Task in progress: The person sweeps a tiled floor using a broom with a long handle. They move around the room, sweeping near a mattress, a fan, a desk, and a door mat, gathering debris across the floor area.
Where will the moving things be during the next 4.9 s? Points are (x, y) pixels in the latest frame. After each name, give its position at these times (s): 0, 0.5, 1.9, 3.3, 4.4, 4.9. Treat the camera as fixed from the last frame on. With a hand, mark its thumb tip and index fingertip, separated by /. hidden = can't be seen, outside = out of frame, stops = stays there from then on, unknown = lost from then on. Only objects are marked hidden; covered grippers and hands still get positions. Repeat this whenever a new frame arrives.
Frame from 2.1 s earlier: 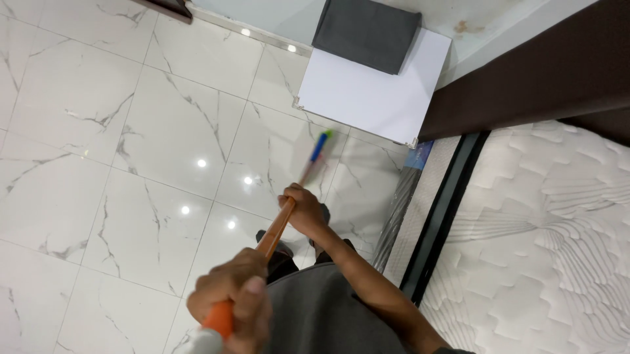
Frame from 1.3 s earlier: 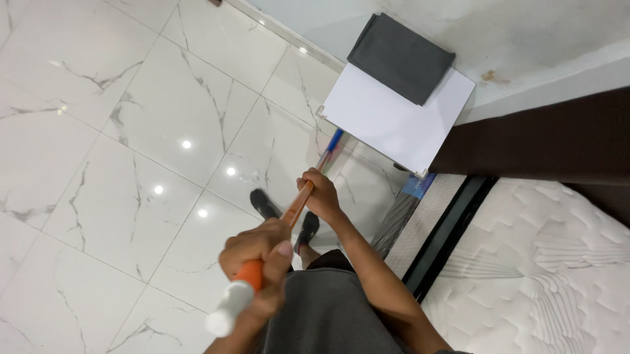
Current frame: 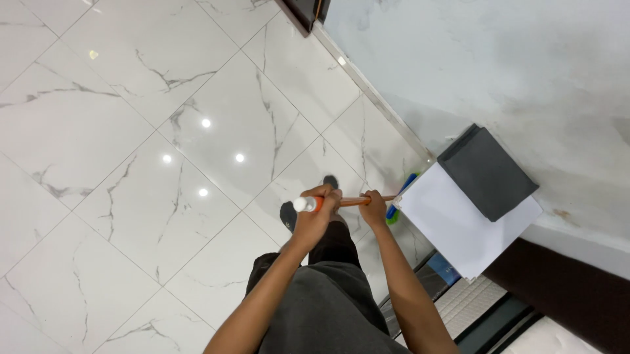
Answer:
broom with orange handle and green-pink bristles: (359, 201) (365, 147) (267, 165) (118, 284) (310, 229) (290, 203)
left hand: (338, 191)/(327, 212) (349, 113)/(345, 136) (317, 201)/(319, 237) outside outside (286, 185)/(284, 202)
right hand: (361, 196)/(364, 195) (361, 152)/(364, 154) (251, 171)/(264, 168) (157, 247)/(172, 240) (315, 246)/(312, 234) (239, 223)/(258, 199)

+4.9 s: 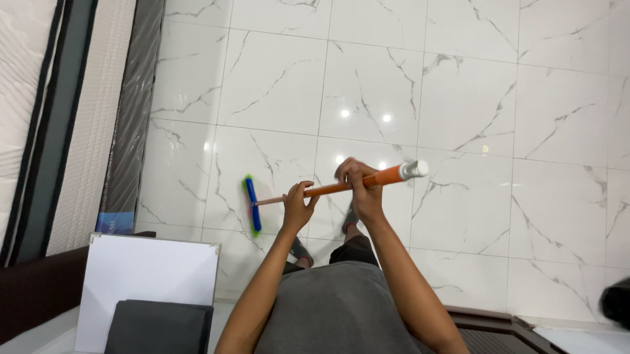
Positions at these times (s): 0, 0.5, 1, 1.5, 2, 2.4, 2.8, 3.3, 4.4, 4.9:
broom with orange handle and green-pink bristles: (315, 192) (415, 164) (364, 119) (324, 104) (359, 61) (313, 58) (404, 22) outside outside outside
left hand: (320, 196)/(312, 184) (419, 165)/(414, 171) (370, 127)/(358, 133) (338, 116)/(326, 126) (381, 88)/(360, 94) (323, 82)/(310, 93) (416, 57)/(396, 67) (358, 13)/(340, 22) outside outside
right hand: (349, 165)/(347, 187) (432, 168)/(448, 185) (463, 76)/(464, 108) (350, 80)/(351, 104) (423, 9)/(418, 47) (377, 14)/(378, 41) outside/(436, 2) outside outside outside

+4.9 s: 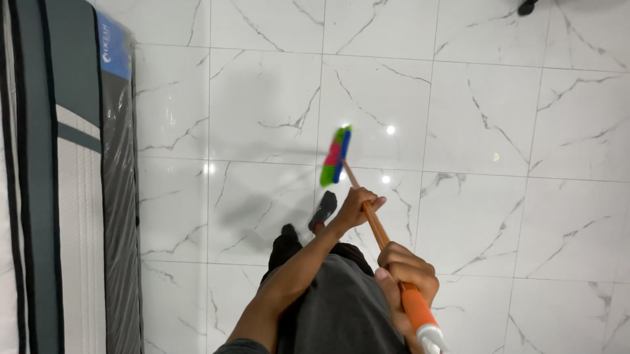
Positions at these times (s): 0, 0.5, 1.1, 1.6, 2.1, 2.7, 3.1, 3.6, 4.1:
broom with orange handle and green-pink bristles: (368, 208) (304, 157) (326, 84) (302, 31) outside outside outside outside outside
left hand: (385, 200)/(366, 211) (313, 147)/(303, 160) (353, 100)/(338, 113) (327, 54)/(315, 72) (353, 20)/(338, 33) outside outside outside outside
right hand: (379, 268)/(397, 288) (374, 196)/(383, 216) (316, 77)/(333, 91) outside/(388, 20) outside outside outside outside outside

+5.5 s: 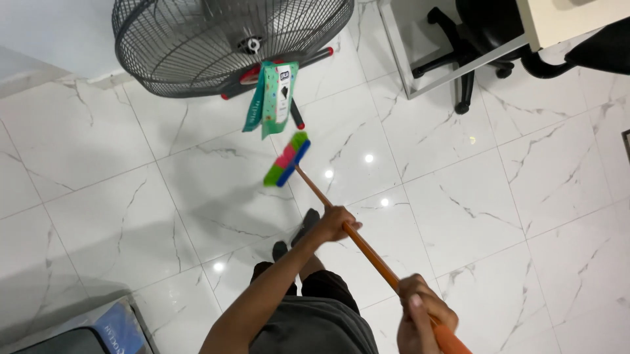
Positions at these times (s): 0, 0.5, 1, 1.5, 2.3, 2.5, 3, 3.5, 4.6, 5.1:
broom with orange handle and green-pink bristles: (348, 227) (369, 200) (395, 214) (387, 237) (387, 279) (344, 270) (362, 282) (471, 346) (540, 252) (507, 151)
left hand: (361, 226)/(343, 233) (378, 195)/(357, 201) (401, 213)/(381, 214) (399, 231)/(375, 239) (405, 282)/(378, 275) (362, 267)/(338, 269) (370, 268)/(348, 270) (460, 343)/(437, 327) (522, 278)/(492, 263) (490, 166)/(463, 171)
right hand: (412, 293)/(411, 319) (465, 310)/(451, 328) (457, 291)/(441, 309) outside outside outside outside outside outside outside

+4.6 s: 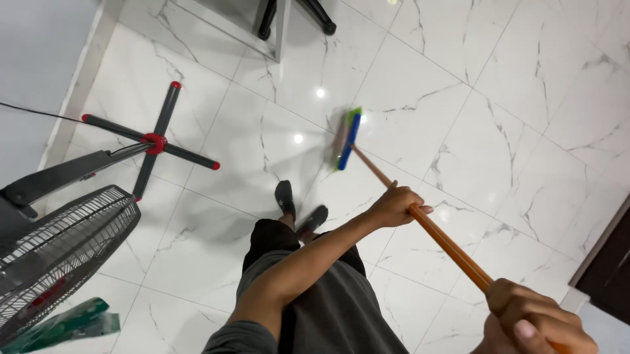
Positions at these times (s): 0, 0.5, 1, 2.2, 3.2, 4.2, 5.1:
broom with orange handle and green-pink bristles: (414, 211) (321, 161) (195, 62) outside (269, 40) (319, 96) (348, 111)
left hand: (434, 213)/(405, 216) (339, 149)/(325, 167) (223, 50)/(217, 82) outside (303, 58)/(280, 75) (335, 94)/(315, 115) (364, 114)/(341, 129)
right hand: (523, 308)/(539, 346) (456, 190)/(468, 202) (289, 2)/(312, 49) outside outside/(339, 45) (421, 93)/(423, 128) (467, 134)/(455, 171)

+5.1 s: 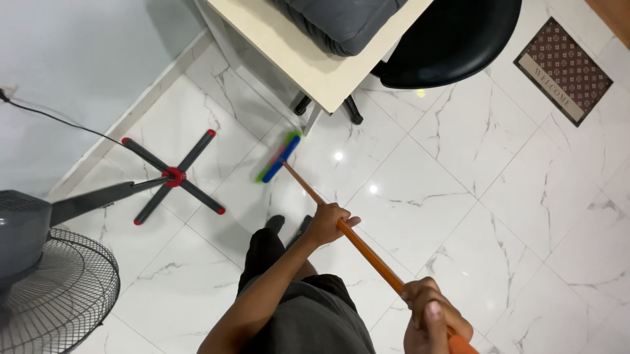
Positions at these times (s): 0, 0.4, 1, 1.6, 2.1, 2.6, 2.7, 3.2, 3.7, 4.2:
broom with orange handle and green-pink bristles: (344, 226) (305, 216) (345, 280) (399, 298) outside (452, 352) (444, 333) (399, 266) (529, 244) (456, 313)
left hand: (361, 223)/(337, 231) (321, 207)/(301, 216) (360, 272)/(336, 275) (402, 287)/(378, 284) outside outside (505, 348)/(492, 345) (472, 284)/(460, 262) (605, 292)/(589, 270) (561, 328)/(540, 323)
right hand: (435, 298)/(420, 327) (354, 262)/(348, 290) outside outside outside (419, 327)/(423, 327) (414, 315)/(413, 315) (365, 254)/(367, 258) (493, 217)/(474, 221) (410, 289)/(407, 292)

